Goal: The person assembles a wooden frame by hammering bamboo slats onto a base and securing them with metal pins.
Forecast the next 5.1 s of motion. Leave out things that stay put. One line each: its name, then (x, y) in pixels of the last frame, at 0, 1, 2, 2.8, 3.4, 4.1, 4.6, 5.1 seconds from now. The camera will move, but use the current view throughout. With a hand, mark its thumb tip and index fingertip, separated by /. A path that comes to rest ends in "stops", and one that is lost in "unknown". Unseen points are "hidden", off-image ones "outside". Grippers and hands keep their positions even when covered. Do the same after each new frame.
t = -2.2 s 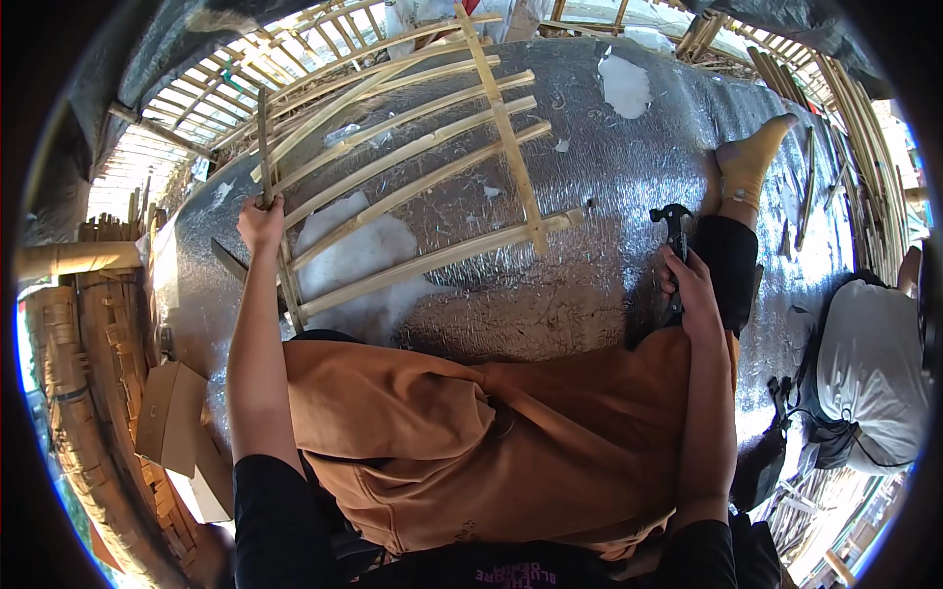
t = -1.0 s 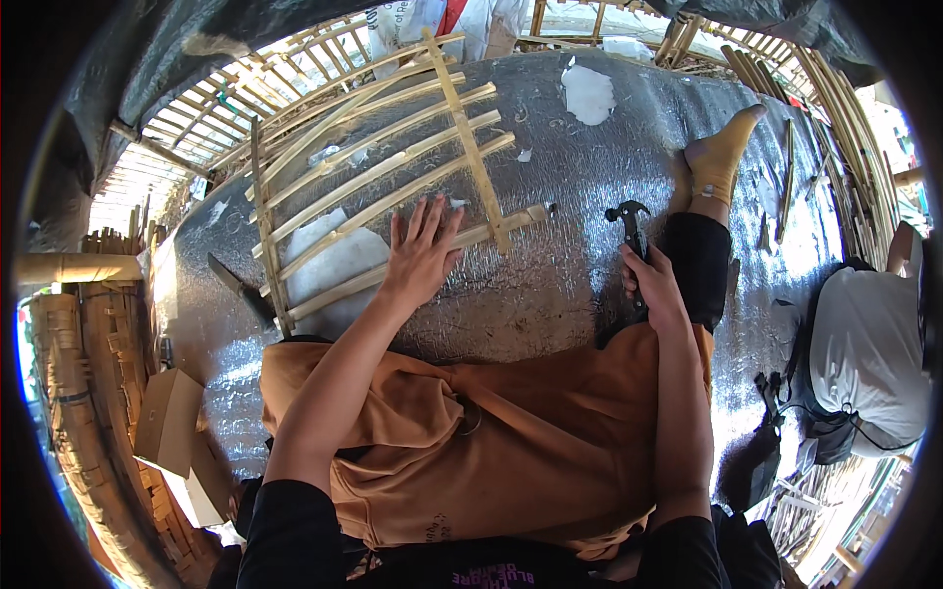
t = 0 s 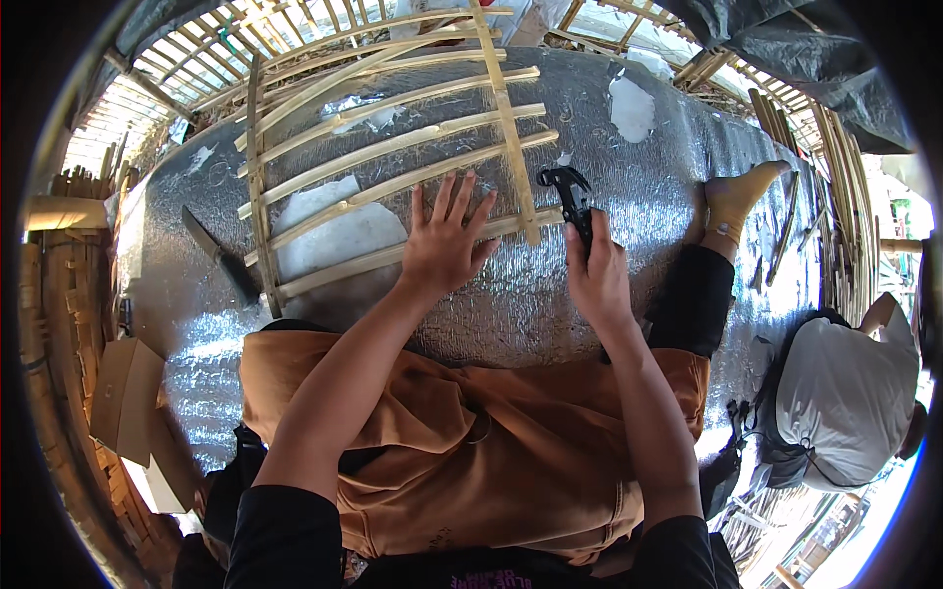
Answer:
black claw hammer: (576, 209) (569, 227) (608, 228) (579, 235) (572, 242) (568, 245) stops
right hand: (569, 233)/(581, 218) (562, 253)/(576, 245) (590, 247)/(601, 247) (569, 254)/(582, 254) (567, 262)/(582, 258) (563, 265)/(581, 259) stops

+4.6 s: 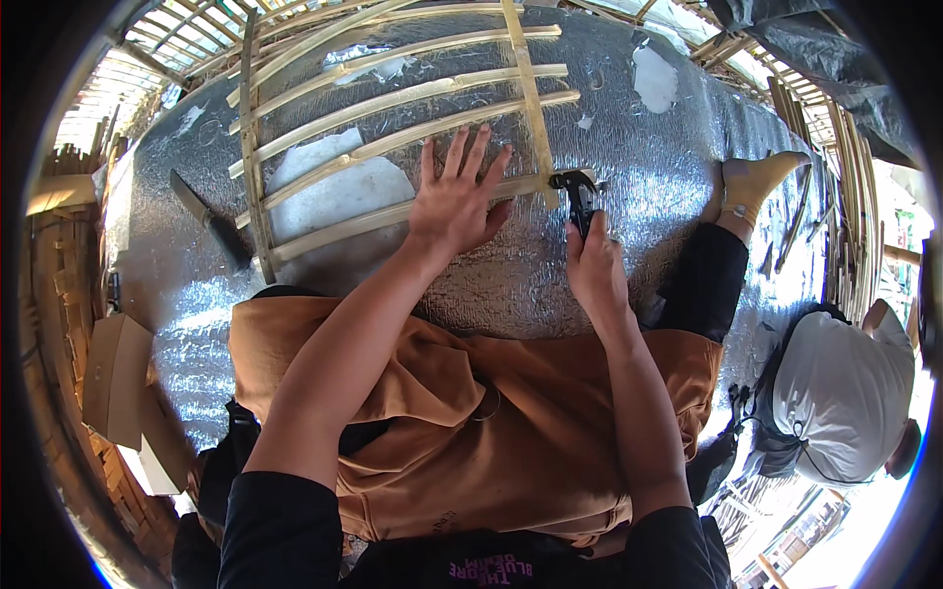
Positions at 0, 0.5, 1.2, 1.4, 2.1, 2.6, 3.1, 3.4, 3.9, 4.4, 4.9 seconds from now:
black claw hammer: (581, 206) (579, 208) (567, 212) (573, 209) (584, 205) (583, 205) (582, 205) (590, 200) (666, 202) (651, 200) (635, 198)
right hand: (574, 226)/(592, 223) (571, 233)/(591, 225) (564, 234)/(584, 223) (569, 230)/(589, 226) (575, 227)/(594, 224) (574, 227)/(594, 225) (574, 226)/(593, 224) (582, 218)/(597, 222) (654, 211)/(653, 227) (640, 211)/(639, 227) (624, 209)/(626, 223)

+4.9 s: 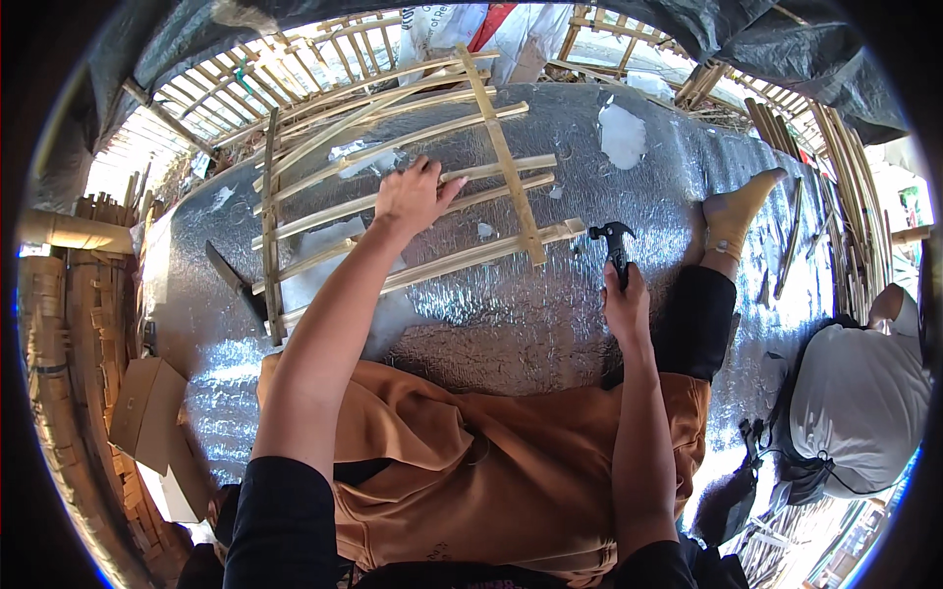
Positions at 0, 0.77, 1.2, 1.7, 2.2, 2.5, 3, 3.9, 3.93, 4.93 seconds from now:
bamboo slat frame: (395, 188) (389, 198) (399, 198) (393, 194) (381, 191) (384, 192) (379, 179) (422, 225) stops
black claw hammer: (617, 255) (624, 256) (619, 255) (612, 260) (611, 260) (618, 259) (616, 258) (639, 262) stops
left hand: (461, 181)/(430, 178) (347, 182)/(316, 164) (290, 217)/(263, 224) (278, 207)/(258, 215) (266, 196)/(248, 199) (260, 189)/(238, 183) (227, 169)/(189, 156) (305, 208)/(284, 188) (305, 210)/(284, 191) (440, 167)/(442, 140)
right hand: (607, 266)/(612, 279) (614, 267)/(618, 280) (606, 266)/(609, 282) (600, 272)/(605, 286) (601, 271)/(605, 287) (608, 267)/(611, 279) (607, 261)/(607, 275) (629, 260)/(622, 270) stops

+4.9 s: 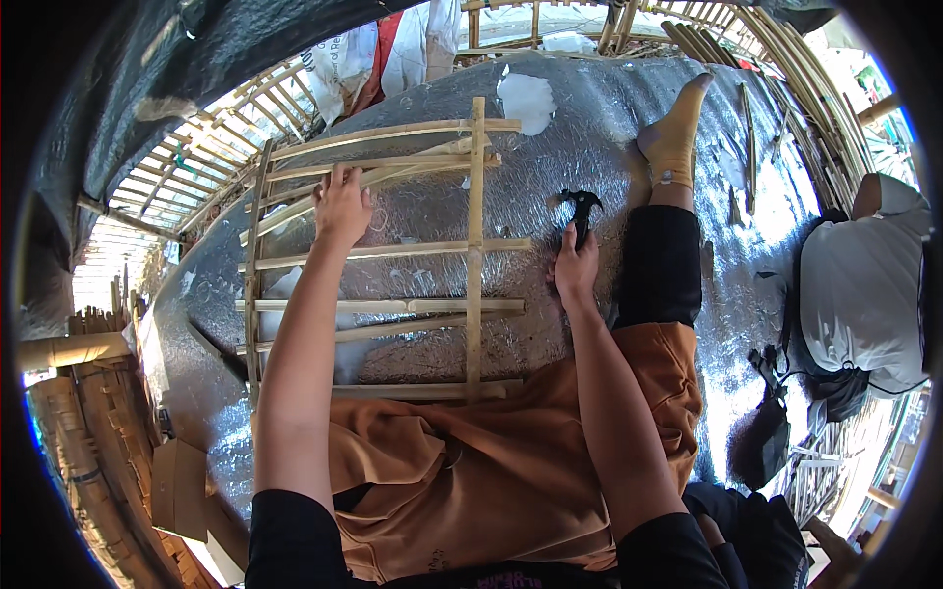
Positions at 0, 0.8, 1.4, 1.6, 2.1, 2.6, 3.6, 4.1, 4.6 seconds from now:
black claw hammer: (581, 222) (584, 221) (585, 219) (555, 210) (546, 218) (553, 213) (511, 207) (514, 205) (526, 202)
left hand: (365, 193)/(359, 167) (361, 193)/(362, 171) (361, 185)/(362, 166) (358, 185)/(359, 164) (352, 179)/(351, 159) (360, 181)/(360, 161) (362, 182)/(364, 157) (361, 177)/(360, 152) (374, 180)/(369, 157)
right hand: (571, 224)/(567, 236) (573, 223)/(570, 235) (570, 222)/(568, 237) (530, 219)/(550, 228) (517, 238)/(542, 243) (522, 230)/(548, 234) (482, 233)/(510, 222) (486, 233)/(511, 220) (490, 232)/(514, 221)

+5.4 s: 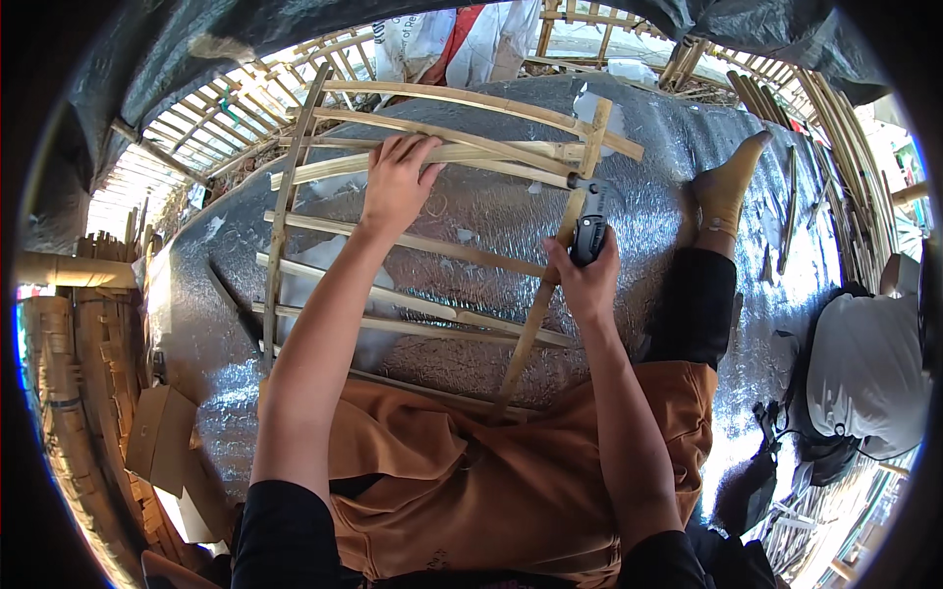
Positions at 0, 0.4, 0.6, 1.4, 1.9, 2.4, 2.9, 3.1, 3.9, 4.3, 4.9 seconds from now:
black claw hammer: (592, 224) (616, 221) (612, 220) (607, 208) (583, 221) (591, 225) (619, 233) (626, 233) (599, 223) stops
left hand: (438, 166)/(436, 142) (435, 165)/(435, 142) (441, 167)/(439, 144) (461, 202)/(448, 185) (457, 194)/(447, 193) (449, 206)/(442, 204) (444, 225)/(441, 207) (480, 302)/(478, 268) (542, 363)/(534, 302) stops
right hand: (550, 239)/(573, 237) (570, 234)/(589, 234) (559, 235)/(586, 230) (559, 228)/(589, 223) (556, 238)/(585, 236) (575, 237)/(596, 245) (595, 236)/(608, 248) (600, 236)/(612, 248) (591, 234)/(609, 249) stops

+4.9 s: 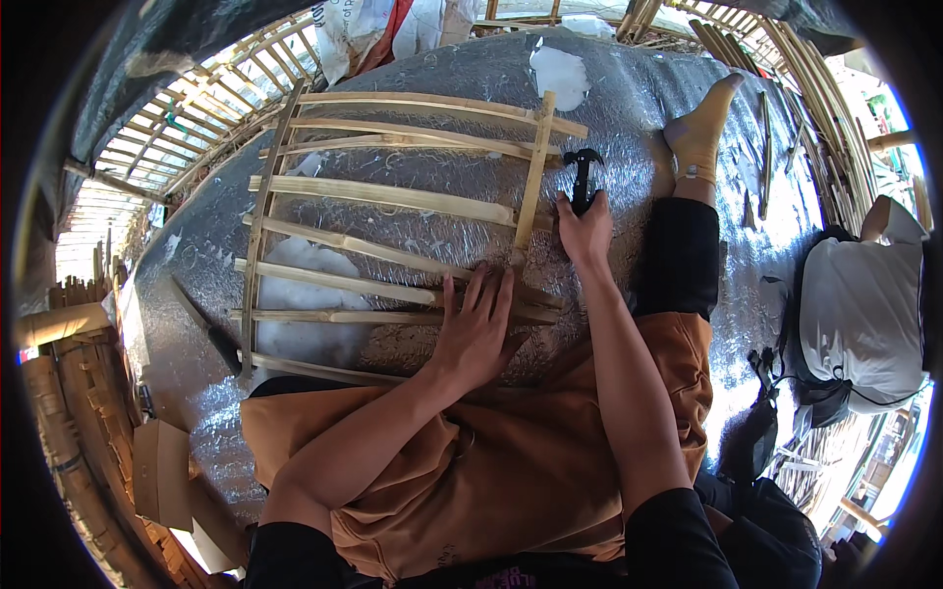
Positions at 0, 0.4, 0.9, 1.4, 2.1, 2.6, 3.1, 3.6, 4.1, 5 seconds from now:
black claw hammer: (582, 184) (556, 188) (534, 190) (566, 202) stops
left hand: (524, 335)/(508, 270) (522, 327)/(505, 267) (524, 334)/(529, 277) (522, 331)/(531, 293) (522, 334)/(530, 288) (532, 333)/(526, 276) unknown
right hand: (563, 194)/(584, 205) (571, 200)/(592, 198) (583, 181)/(596, 160) (562, 171)/(560, 143) (565, 188)/(573, 153) (563, 201)/(568, 168) (551, 227)/(567, 186) (530, 242)/(543, 185) (529, 241)/(566, 185) (543, 303)/(555, 278)

